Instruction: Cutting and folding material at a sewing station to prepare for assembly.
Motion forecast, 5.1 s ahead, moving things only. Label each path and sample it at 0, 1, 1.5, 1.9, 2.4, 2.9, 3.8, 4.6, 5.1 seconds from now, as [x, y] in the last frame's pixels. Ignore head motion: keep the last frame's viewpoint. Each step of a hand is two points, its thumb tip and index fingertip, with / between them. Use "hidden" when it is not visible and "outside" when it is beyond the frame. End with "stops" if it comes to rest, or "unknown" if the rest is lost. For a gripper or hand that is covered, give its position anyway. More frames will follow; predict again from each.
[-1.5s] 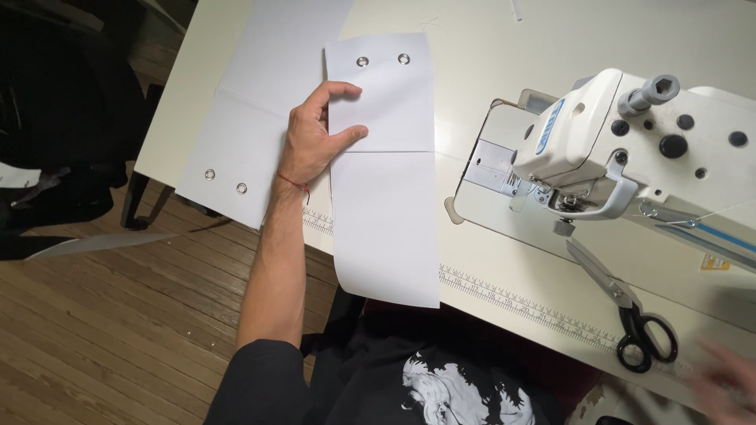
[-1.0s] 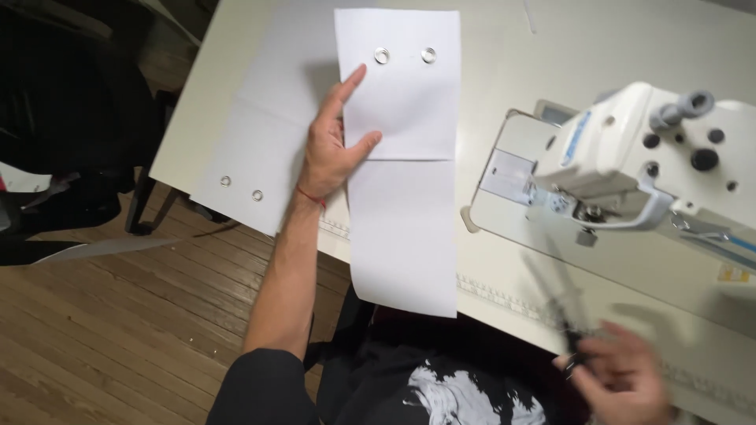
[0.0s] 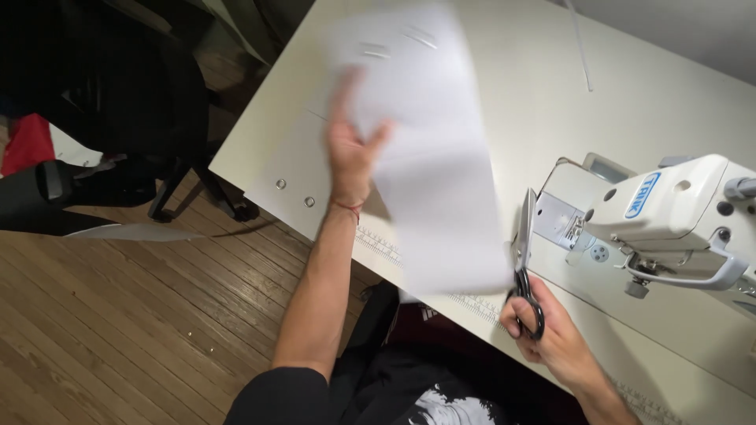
black-handled scissors: [523, 269] [524, 277] [489, 247] [457, 275] [316, 324] [272, 242] [301, 286] [434, 262] [399, 275]
white fabric panel with two eyelets: [428, 153] [353, 123] stops
left hand: [386, 122]/[349, 78] [414, 296]/[411, 266] [334, 321]/[334, 310] [246, 203]/[249, 198] [243, 225]/[242, 223] [226, 227]/[227, 227] [168, 245]/[147, 236] [384, 190]/[374, 157] [367, 146]/[366, 151]
right hand: [516, 296]/[499, 278] [514, 313]/[505, 281] [484, 294]/[492, 254] [442, 323]/[454, 284] [317, 373]/[303, 336] [264, 273]/[264, 257] [307, 323]/[289, 302] [448, 296]/[405, 273] [415, 307]/[374, 289]

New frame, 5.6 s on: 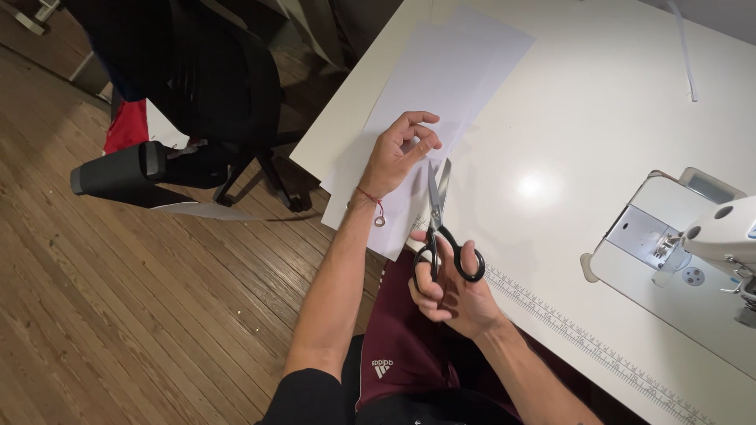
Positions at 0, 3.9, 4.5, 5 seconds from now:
left hand: [435, 141]/[436, 122] outside outside outside
right hand: [475, 238]/[410, 237] [207, 370]/[200, 372] outside outside

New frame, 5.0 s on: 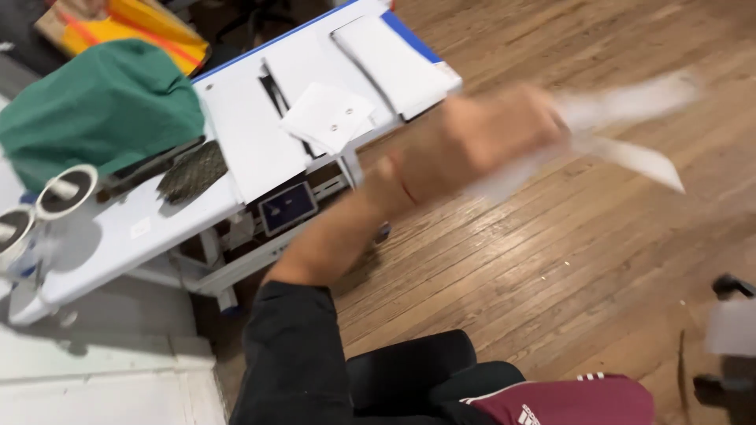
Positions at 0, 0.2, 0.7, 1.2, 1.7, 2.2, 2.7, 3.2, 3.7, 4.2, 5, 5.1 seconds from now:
white fabric panel with two eyelets: [597, 124] [659, 379] outside outside outside outside outside outside outside outside outside outside
left hand: [552, 121]/[570, 125] outside outside outside outside unknown
right hand: [339, 336]/[339, 338] [347, 295]/[347, 298] outside unknown

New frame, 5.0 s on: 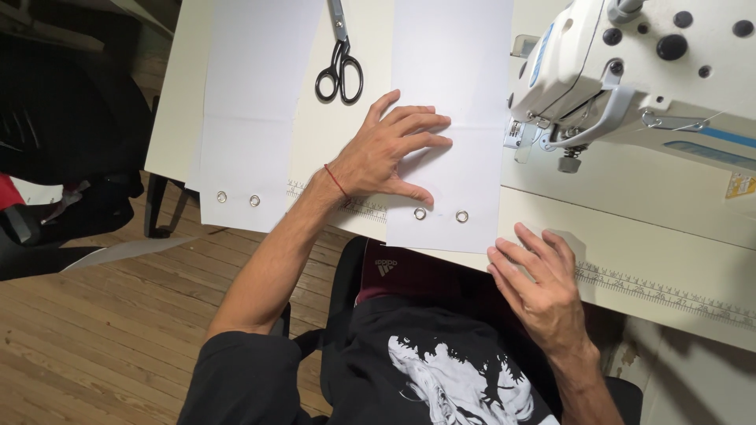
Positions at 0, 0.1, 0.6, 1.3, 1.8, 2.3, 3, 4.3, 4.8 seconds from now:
white fabric panel with two eyelets: [452, 118] [450, 117] [455, 115] [467, 103] [471, 105] [470, 110] stops
left hand: [435, 207]/[449, 142] [444, 197]/[455, 139] [475, 175]/[494, 130] [481, 170]/[504, 129] [483, 169]/[506, 128] [482, 169]/[504, 127] [480, 217]/[502, 145] [444, 196]/[458, 134] [442, 194]/[454, 134]

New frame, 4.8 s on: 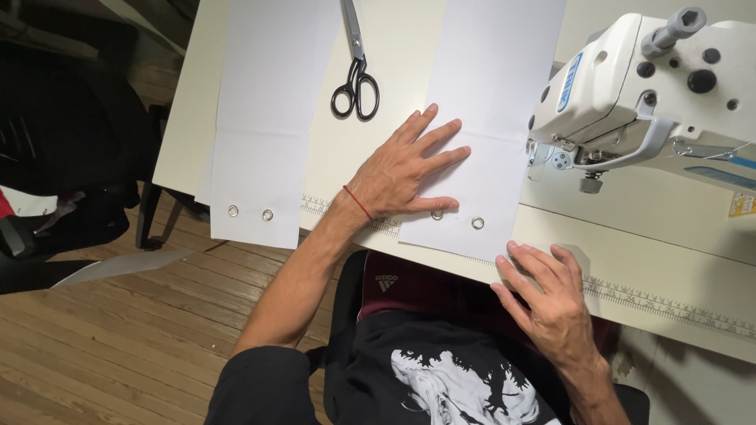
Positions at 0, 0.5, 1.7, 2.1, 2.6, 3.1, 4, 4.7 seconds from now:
left hand: [458, 208]/[469, 149] [459, 210]/[468, 149] [458, 208]/[459, 139] [459, 209]/[462, 138] [459, 209]/[464, 140] [461, 208]/[464, 139] [505, 238]/[522, 162] [504, 238]/[520, 161]
right hand: [497, 282]/[501, 263] [498, 282]/[501, 264] [496, 281]/[503, 259] [494, 281]/[502, 260] [491, 281]/[499, 259] [494, 283]/[500, 260] [715, 275]/[755, 269] [749, 272]/outside

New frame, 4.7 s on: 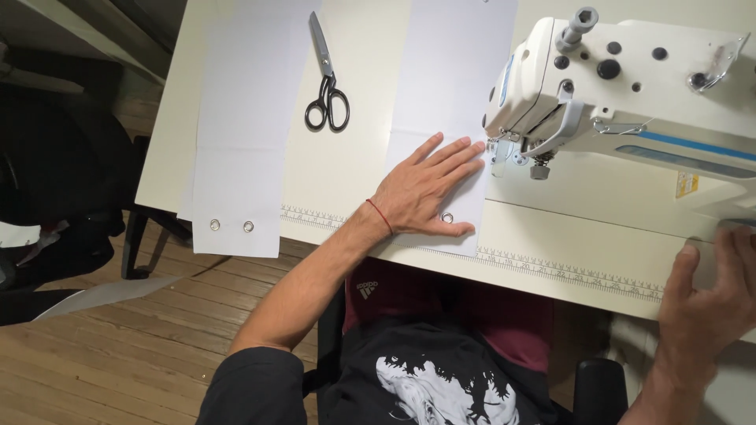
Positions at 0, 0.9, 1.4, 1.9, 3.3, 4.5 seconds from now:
left hand: [474, 232]/[482, 159] [473, 234]/[482, 156] [476, 230]/[482, 152] [479, 223]/[485, 147] [407, 228]/[410, 193] [474, 230]/[482, 148]

